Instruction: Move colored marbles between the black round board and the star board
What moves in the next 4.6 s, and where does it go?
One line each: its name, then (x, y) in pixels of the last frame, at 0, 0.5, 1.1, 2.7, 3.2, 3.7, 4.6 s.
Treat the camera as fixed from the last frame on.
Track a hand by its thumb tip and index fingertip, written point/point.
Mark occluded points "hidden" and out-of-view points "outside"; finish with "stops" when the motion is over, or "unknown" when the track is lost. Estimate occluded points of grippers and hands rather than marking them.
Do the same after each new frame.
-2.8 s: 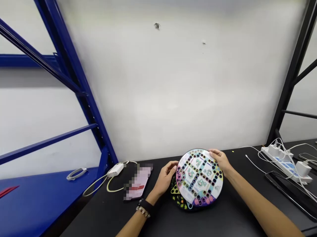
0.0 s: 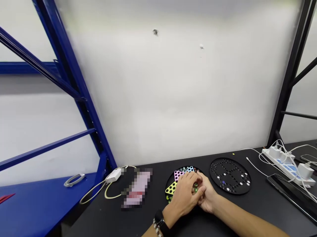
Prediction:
colorful star checkers board: (184, 184) (189, 188) (187, 177) (186, 180) (186, 181) (187, 181) (186, 178)
handful of green marbles: (195, 188) (215, 178) (228, 171) (228, 171) (228, 171) (228, 171) hidden
left hand: (204, 184)/(201, 185) (194, 195)/(191, 175) (177, 198)/(180, 174) (173, 175)/(171, 177) (174, 173)/(171, 178) (175, 175)/(172, 179) (200, 184)/(201, 188)
right hand: (195, 171)/(192, 183) (210, 160)/(216, 168) (195, 181)/(194, 175) (195, 182)/(196, 183) (195, 180)/(197, 183) (195, 179)/(198, 184) unknown

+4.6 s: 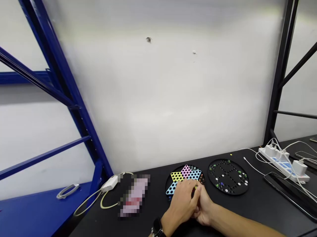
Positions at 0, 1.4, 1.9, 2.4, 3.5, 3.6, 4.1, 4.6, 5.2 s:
colorful star checkers board: (185, 182) (185, 182) (185, 182) (187, 184) (188, 179) (190, 182) (191, 183) stops
left hand: (199, 187)/(200, 192) (203, 206)/(198, 206) (195, 203)/(191, 203) (191, 181)/(190, 182) (175, 181)/(173, 175) (175, 181)/(174, 175) (178, 174)/(177, 172) (179, 175)/(177, 182) (187, 169)/(186, 178)

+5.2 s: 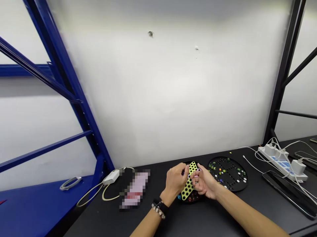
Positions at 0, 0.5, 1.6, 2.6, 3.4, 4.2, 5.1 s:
colorful star checkers board: (191, 180) (189, 181) (190, 173) (191, 179) (190, 178) (189, 175) (190, 179)
left hand: (187, 165)/(185, 174) (203, 184)/(202, 168) (181, 179)/(178, 169) (178, 173)/(175, 180) (206, 186)/(205, 172) (180, 198)/(181, 169) (175, 176)/(173, 176)
right hand: (196, 163)/(192, 177) (200, 159)/(203, 171) (199, 180)/(200, 174) (196, 183)/(199, 183) (198, 161)/(198, 175) (198, 178)/(198, 174) (186, 213)/(185, 198)

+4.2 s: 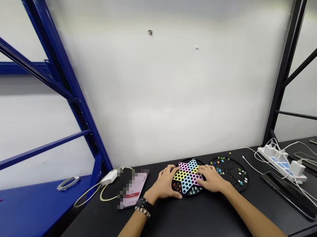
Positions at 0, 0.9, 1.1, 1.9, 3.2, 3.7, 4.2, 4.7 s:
left hand: (179, 198)/(180, 169) (174, 176)/(172, 176) (176, 177)/(173, 175) (177, 166)/(175, 176) (176, 185)/(176, 176) (175, 174)/(173, 171) (177, 174)/(174, 178) (177, 172)/(172, 177)
right hand: (197, 178)/(197, 175) (185, 214)/(184, 198) (184, 215)/(185, 201) (189, 173)/(190, 183) (198, 177)/(197, 173) (188, 197)/(190, 192) (188, 199)/(189, 195) (188, 199)/(189, 195)

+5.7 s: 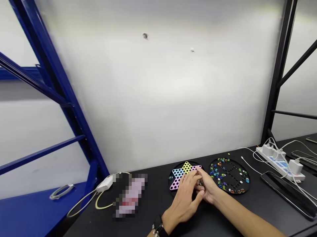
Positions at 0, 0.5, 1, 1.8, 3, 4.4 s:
left hand: (200, 188)/(202, 178) (169, 179)/(171, 178) (189, 181)/(192, 177) (202, 209)/(198, 216) (200, 203)/(193, 210) (199, 203)/(194, 211)
right hand: (196, 165)/(196, 176) (216, 163)/(218, 167) (188, 179)/(190, 186) (196, 185)/(198, 190) (218, 178)/(216, 173) (218, 158)/(218, 160)

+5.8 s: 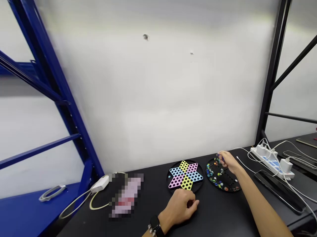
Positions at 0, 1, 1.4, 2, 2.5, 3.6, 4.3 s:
right hand: (218, 154)/(218, 158) (206, 173)/(208, 173) unknown

